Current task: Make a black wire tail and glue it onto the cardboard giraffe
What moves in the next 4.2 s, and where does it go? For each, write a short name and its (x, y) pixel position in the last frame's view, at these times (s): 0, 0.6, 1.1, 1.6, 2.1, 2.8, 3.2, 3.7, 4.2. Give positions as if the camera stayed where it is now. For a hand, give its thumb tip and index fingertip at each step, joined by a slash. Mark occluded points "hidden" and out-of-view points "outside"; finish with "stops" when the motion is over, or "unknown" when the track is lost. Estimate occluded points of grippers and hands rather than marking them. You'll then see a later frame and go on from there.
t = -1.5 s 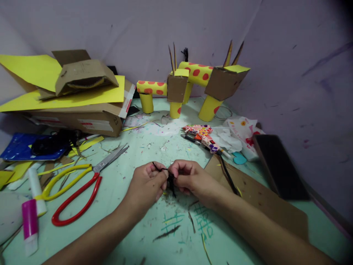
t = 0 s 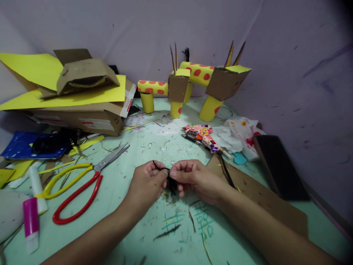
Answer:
left hand: (169, 170)/(165, 170) (172, 170)/(166, 171) (170, 169)/(165, 170) (174, 170)/(165, 171) (173, 169)/(167, 168) (171, 168)/(167, 169) (175, 173)/(169, 174) (174, 169)/(170, 172) (177, 173)/(173, 178)
right hand: (168, 176)/(172, 177) (173, 169)/(175, 174) (174, 160)/(173, 163) (166, 173)/(174, 169) (170, 165)/(173, 171) (183, 175)/(183, 178) (170, 170)/(169, 170) (192, 175)/(184, 171) (166, 167)/(171, 164)

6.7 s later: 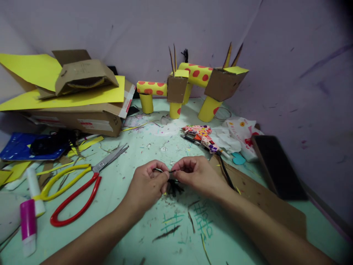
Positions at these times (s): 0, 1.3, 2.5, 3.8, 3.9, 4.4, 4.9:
right hand: (174, 177)/(172, 174) (176, 176)/(172, 174) (172, 178)/(172, 178) (173, 177)/(172, 176) (174, 179)/(174, 175) (177, 174)/(176, 174) (176, 176)/(181, 172)

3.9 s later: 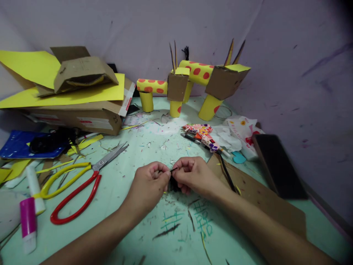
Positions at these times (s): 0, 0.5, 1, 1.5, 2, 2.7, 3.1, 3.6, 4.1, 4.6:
black yarn tassel: (174, 183) (173, 181) (174, 181) (174, 181) (174, 181) (174, 180) (171, 178) (172, 169) (169, 175) (174, 183)
left hand: (169, 173)/(169, 177) (169, 173)/(169, 176) (169, 172)/(169, 175) (170, 172)/(169, 174) (172, 171)/(172, 170) (173, 168)/(169, 164) (161, 157)/(164, 159) (165, 157)/(163, 173) (168, 165)/(166, 174) (174, 174)/(172, 182)
right hand: (174, 177)/(174, 174) (177, 173)/(176, 172) (176, 174)/(181, 171) (176, 160)/(175, 163) (180, 166)/(181, 167) (174, 173)/(171, 162) (172, 174)/(175, 169) (175, 165)/(178, 162) (171, 167)/(172, 167) (174, 157)/(187, 179)

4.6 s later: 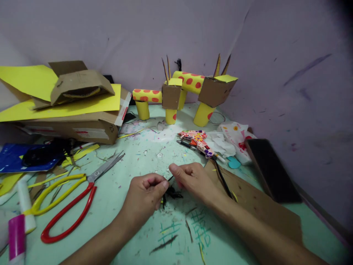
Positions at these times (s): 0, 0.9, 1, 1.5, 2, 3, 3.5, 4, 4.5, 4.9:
left hand: (170, 183)/(168, 191) (170, 178)/(165, 177) (171, 179)/(165, 181) (170, 181)/(165, 183) (170, 180)/(162, 183) (171, 183)/(166, 186) (167, 179)/(162, 182) stops
right hand: (169, 165)/(183, 187) (170, 172)/(175, 184) (170, 173)/(173, 185) (165, 179)/(166, 186) (168, 182)/(166, 183) (172, 186)/(170, 188) (166, 183)/(164, 182) (170, 186)/(169, 187) (168, 181)/(164, 181) (171, 184)/(168, 186)

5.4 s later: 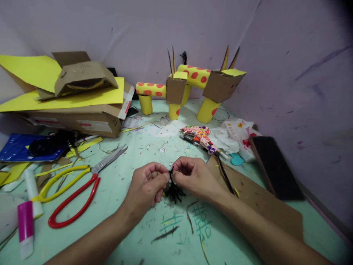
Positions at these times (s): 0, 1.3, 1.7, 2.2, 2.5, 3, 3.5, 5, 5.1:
black yarn tassel: (174, 190) (174, 191) (167, 188) (168, 185) (168, 186) (166, 187) (166, 190) stops
left hand: (170, 174)/(167, 175) (169, 176)/(166, 176) (163, 178)/(162, 178) (162, 175)/(161, 175) (163, 175)/(162, 175) (169, 173)/(165, 176) (168, 174)/(165, 177) (164, 176)/(162, 176) (163, 176)/(162, 176)
right hand: (174, 175)/(172, 176) (173, 179)/(172, 178) (178, 173)/(181, 175) (181, 173)/(183, 171) (178, 176)/(179, 168) (170, 174)/(173, 174) (167, 180)/(167, 172) (161, 180)/(167, 176) (164, 178)/(168, 176)

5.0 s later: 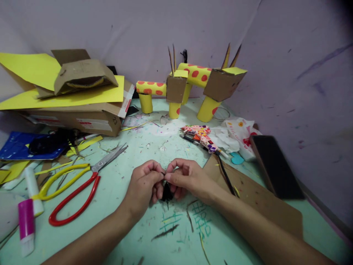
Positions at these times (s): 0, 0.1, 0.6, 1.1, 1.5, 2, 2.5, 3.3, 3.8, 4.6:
black yarn tassel: (167, 191) (167, 189) (167, 191) (167, 191) (166, 189) (167, 193) (167, 190) (169, 180) (170, 185) (170, 187)
left hand: (164, 175)/(162, 175) (164, 174)/(162, 175) (164, 173)/(162, 174) (164, 174)/(162, 175) (160, 175)/(158, 174) (163, 174)/(160, 174) (161, 172)/(158, 172) (163, 167)/(163, 173) (169, 173)/(168, 175) (170, 175)/(167, 172)
right hand: (161, 179)/(167, 174) (164, 176)/(168, 175) (162, 177)/(166, 173) (164, 179)/(167, 174) (175, 179)/(176, 177) (165, 181)/(167, 178) (169, 173)/(175, 176) (170, 177)/(166, 147) (169, 183)/(167, 146) (169, 182)/(163, 152)

